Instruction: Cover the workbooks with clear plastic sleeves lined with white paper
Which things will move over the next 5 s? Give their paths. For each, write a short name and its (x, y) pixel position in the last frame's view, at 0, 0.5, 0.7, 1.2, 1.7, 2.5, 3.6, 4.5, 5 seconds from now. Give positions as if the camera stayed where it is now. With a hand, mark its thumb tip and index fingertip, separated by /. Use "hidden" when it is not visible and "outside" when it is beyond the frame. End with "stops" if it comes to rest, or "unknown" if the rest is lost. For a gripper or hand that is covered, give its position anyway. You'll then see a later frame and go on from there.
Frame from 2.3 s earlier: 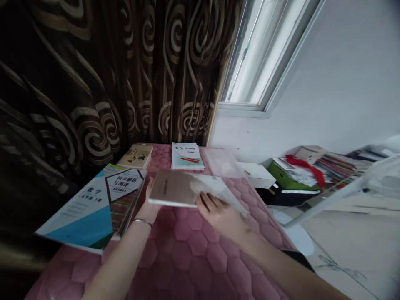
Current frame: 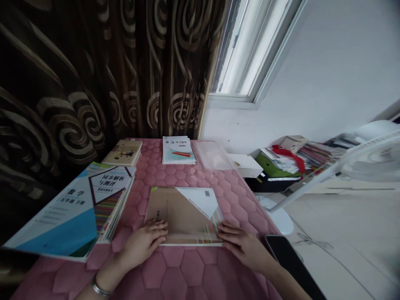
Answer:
brown and white workbook: (183, 215) (185, 218) (185, 218) (185, 218) (184, 218) (183, 215) (185, 218) (187, 215) (186, 227)
clear plastic book sleeve: (183, 218) (186, 202) (183, 177) (181, 169) (178, 173) (180, 178) stops
left hand: (164, 238)/(170, 234) (161, 203)/(161, 203) (149, 191)/(145, 181) (157, 200)/(155, 190) (158, 200)/(155, 190) (163, 249)/(168, 225) (159, 219)/(160, 224) (181, 246)/(188, 233) (182, 265)/(182, 262)
right hand: (223, 243)/(214, 236) (219, 211)/(222, 219) (216, 172)/(215, 175) (200, 155)/(200, 157) (200, 175)/(197, 171) (212, 246)/(205, 232) (208, 221)/(210, 230) (197, 199)/(183, 198) (184, 204)/(181, 198)

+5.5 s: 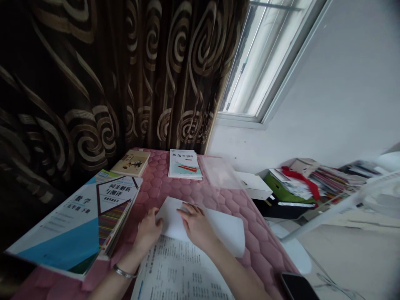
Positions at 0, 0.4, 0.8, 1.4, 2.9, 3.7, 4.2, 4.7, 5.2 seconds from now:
brown and white workbook: (191, 248) (190, 249) (190, 250) (189, 252) (190, 258) (192, 262) (191, 255) (189, 245) (191, 245)
clear plastic book sleeve: (195, 196) (195, 196) (191, 193) (185, 189) (185, 196) (186, 200) (183, 193) (182, 187) (185, 192)
right hand: (184, 219)/(177, 211) (164, 224)/(166, 213) (166, 224)/(169, 212) (163, 229)/(164, 213) (159, 246)/(164, 219) (163, 247)/(165, 220) (161, 237)/(165, 215) (179, 218)/(178, 210) (218, 214)/(220, 211)

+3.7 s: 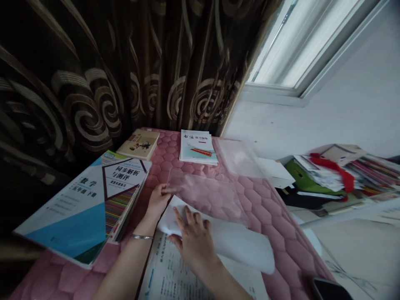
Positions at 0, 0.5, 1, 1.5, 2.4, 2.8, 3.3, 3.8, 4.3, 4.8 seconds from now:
brown and white workbook: (205, 254) (204, 247) (202, 236) (202, 234) (207, 234) (207, 235) (207, 235) (206, 235) (206, 239) (203, 239)
clear plastic book sleeve: (206, 197) (202, 187) (200, 180) (199, 182) (206, 176) (205, 175) (206, 175) (205, 177) (201, 186) (201, 185)
left hand: (170, 195)/(169, 186) (171, 190)/(172, 184) (170, 193)/(172, 186) (167, 190)/(169, 187) (168, 186)/(167, 185) (168, 186)/(167, 184) (170, 188)/(169, 183) (167, 188)/(169, 185) (187, 206)/(198, 203) (204, 211)/(212, 206)
right hand: (173, 235)/(175, 208) (171, 225)/(174, 202) (191, 207)/(190, 198) (236, 204)/(237, 200) unknown

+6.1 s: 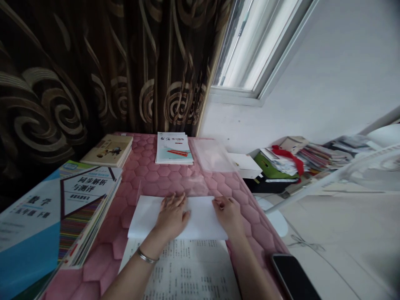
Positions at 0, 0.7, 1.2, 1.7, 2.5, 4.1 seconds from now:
clear plastic book sleeve: (174, 187) (174, 187) (174, 188) (173, 188) (173, 188) (177, 176)
left hand: (188, 212)/(188, 198) (188, 214)/(187, 197) (187, 216)/(188, 198) (188, 216)/(188, 198) (187, 216)/(188, 199) (138, 192)/(133, 187)
right hand: (215, 201)/(214, 201) (215, 202)/(213, 202) (214, 204)/(211, 206) (214, 205)/(213, 210) (211, 203)/(209, 202) unknown

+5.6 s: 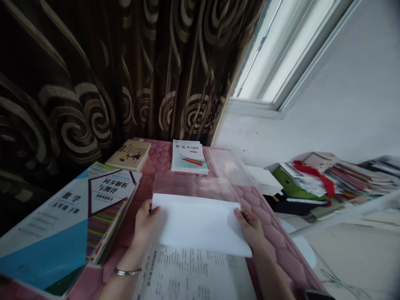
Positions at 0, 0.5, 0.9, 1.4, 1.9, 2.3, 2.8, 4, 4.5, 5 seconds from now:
clear plastic book sleeve: (194, 187) (192, 187) (193, 194) (190, 195) (194, 189) (192, 193) (192, 192) (196, 184) (190, 190) (193, 185)
left hand: (159, 208)/(157, 205) (158, 207)/(157, 204) (156, 208)/(150, 204) (153, 215)/(150, 208) unknown
right hand: (234, 209)/(238, 218) (234, 210)/(238, 215) (230, 216)/(233, 224) (227, 214)/(230, 224) (233, 210)/(233, 216) (228, 213)/(232, 223) (228, 211)/(231, 222) (237, 208)/(236, 213) (226, 212)/(229, 220) (232, 213)/(234, 222)

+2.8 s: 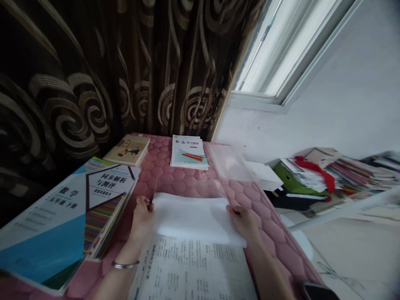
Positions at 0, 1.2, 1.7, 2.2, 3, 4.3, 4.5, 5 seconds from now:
clear plastic book sleeve: (191, 187) (195, 179) (190, 185) (192, 180) (196, 175) (191, 182) stops
left hand: (150, 205)/(148, 202) (156, 199)/(155, 195) (153, 203)/(156, 204) (155, 200)/(156, 201) (155, 197)/(156, 201) (153, 198)/(156, 203) (152, 201)/(155, 205) (153, 199)/(155, 201)
right hand: (227, 206)/(230, 217) (236, 202)/(235, 207) (225, 207)/(228, 215) (231, 208)/(233, 217) (233, 203)/(235, 211) (232, 206)/(231, 214) (229, 207)/(229, 216) (228, 205)/(228, 212)

